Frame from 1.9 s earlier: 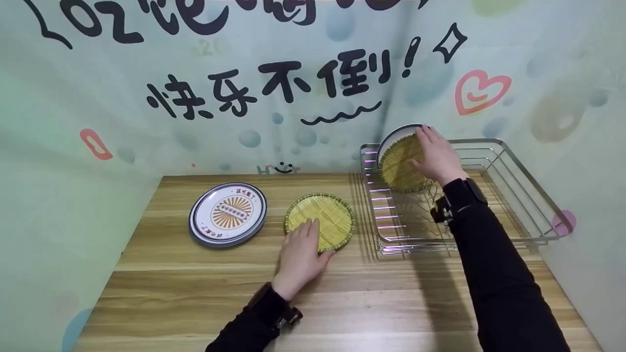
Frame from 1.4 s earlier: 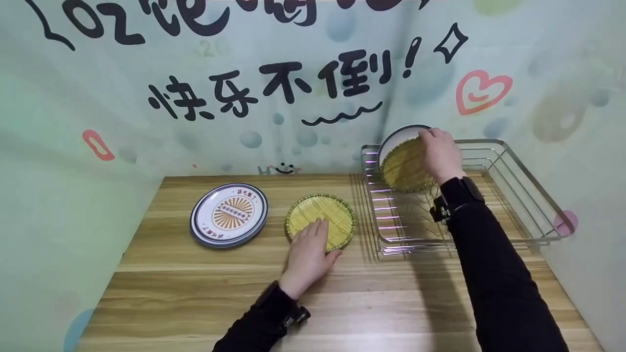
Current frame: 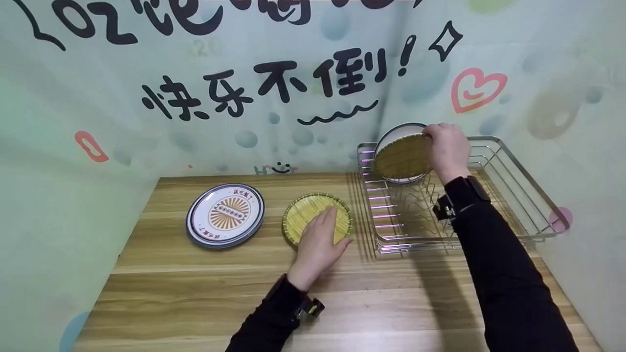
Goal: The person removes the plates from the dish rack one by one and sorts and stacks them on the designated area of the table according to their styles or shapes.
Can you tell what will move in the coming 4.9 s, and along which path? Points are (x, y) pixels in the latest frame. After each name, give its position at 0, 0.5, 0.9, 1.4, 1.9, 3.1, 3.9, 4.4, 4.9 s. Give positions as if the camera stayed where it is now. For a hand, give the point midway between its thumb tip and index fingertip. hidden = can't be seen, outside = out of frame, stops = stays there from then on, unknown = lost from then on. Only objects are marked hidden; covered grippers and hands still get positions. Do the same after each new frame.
woven bamboo plate: (404, 157) (400, 148) (395, 145) (389, 146) (379, 153) (358, 176) (352, 184) (350, 186) (344, 187)
left hand: (342, 215) (340, 208) (338, 206) (333, 203) (329, 198) (322, 187) (314, 191) (313, 193) (306, 192)
right hand: (424, 128) (424, 118) (419, 113) (417, 112) (410, 120) (389, 143) (382, 151) (378, 153) (374, 158)

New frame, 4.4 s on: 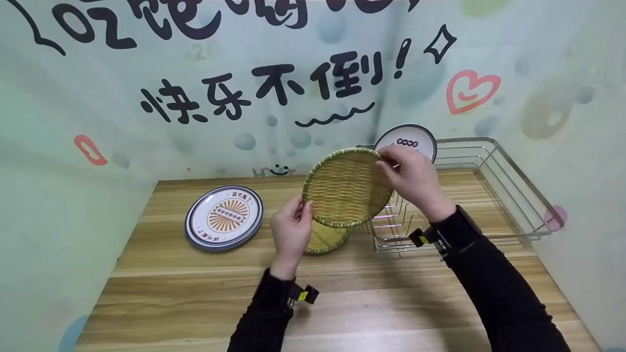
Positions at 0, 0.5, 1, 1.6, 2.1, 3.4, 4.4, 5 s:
woven bamboo plate: (348, 187) (342, 187) (334, 190) (326, 195) (321, 203) (317, 213) (316, 218) (316, 220)
left hand: (312, 194) (304, 193) (297, 194) (289, 198) (287, 204) (286, 213) stops
right hand: (375, 154) (371, 159) (374, 165) (380, 174) (385, 179) (394, 184) unknown

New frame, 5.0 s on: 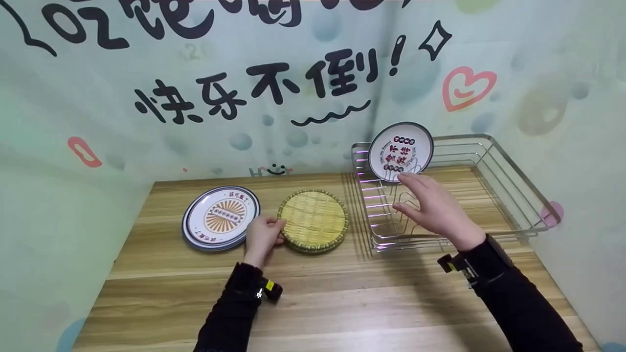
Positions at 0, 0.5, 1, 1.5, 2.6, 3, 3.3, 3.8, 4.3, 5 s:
left hand: (280, 214) (276, 215) (279, 217) (280, 223) (278, 228) (281, 227) (285, 229) (291, 224) (299, 218) (314, 212)
right hand: (395, 184) (396, 179) (398, 170) (400, 162) (402, 144) (402, 142) (399, 139) (396, 134) (395, 132) (392, 130)

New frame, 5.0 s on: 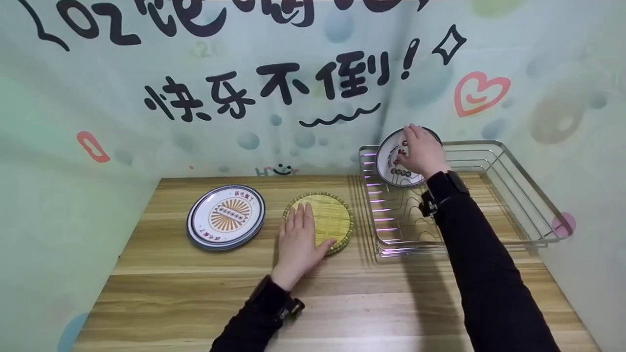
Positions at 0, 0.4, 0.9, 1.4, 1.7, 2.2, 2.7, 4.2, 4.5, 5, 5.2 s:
white plate with red Chinese characters: (408, 156) (408, 156) (407, 158) (406, 160) (407, 161) (405, 157) (404, 145) (377, 145) (373, 151) (365, 161) (361, 165)
right hand: (401, 134) (400, 135) (405, 130) (416, 130) (419, 131) (421, 127) (424, 116) (400, 108) (397, 113) (389, 125) (387, 127)

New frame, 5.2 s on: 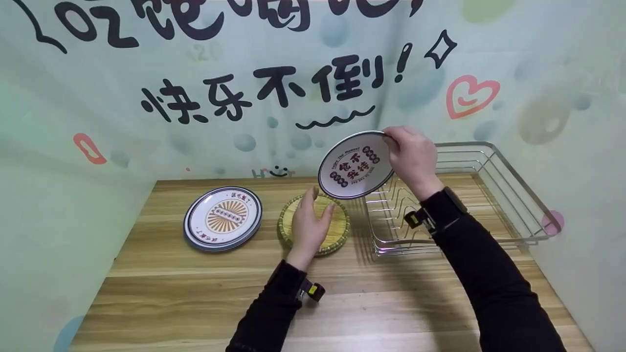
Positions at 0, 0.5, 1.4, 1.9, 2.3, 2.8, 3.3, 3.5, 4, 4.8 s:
white plate with red Chinese characters: (357, 165) (348, 174) (343, 182) (334, 185) (327, 188) (308, 191) (291, 194) (286, 195) (266, 199) (238, 208)
left hand: (323, 189) (318, 191) (308, 193) (300, 195) (293, 197) (275, 201) (260, 206) (255, 208) (238, 213) (214, 223)
right hand: (381, 128) (374, 137) (368, 149) (365, 164) (367, 175) (372, 189) (373, 197) (374, 201) (380, 205) (384, 208)

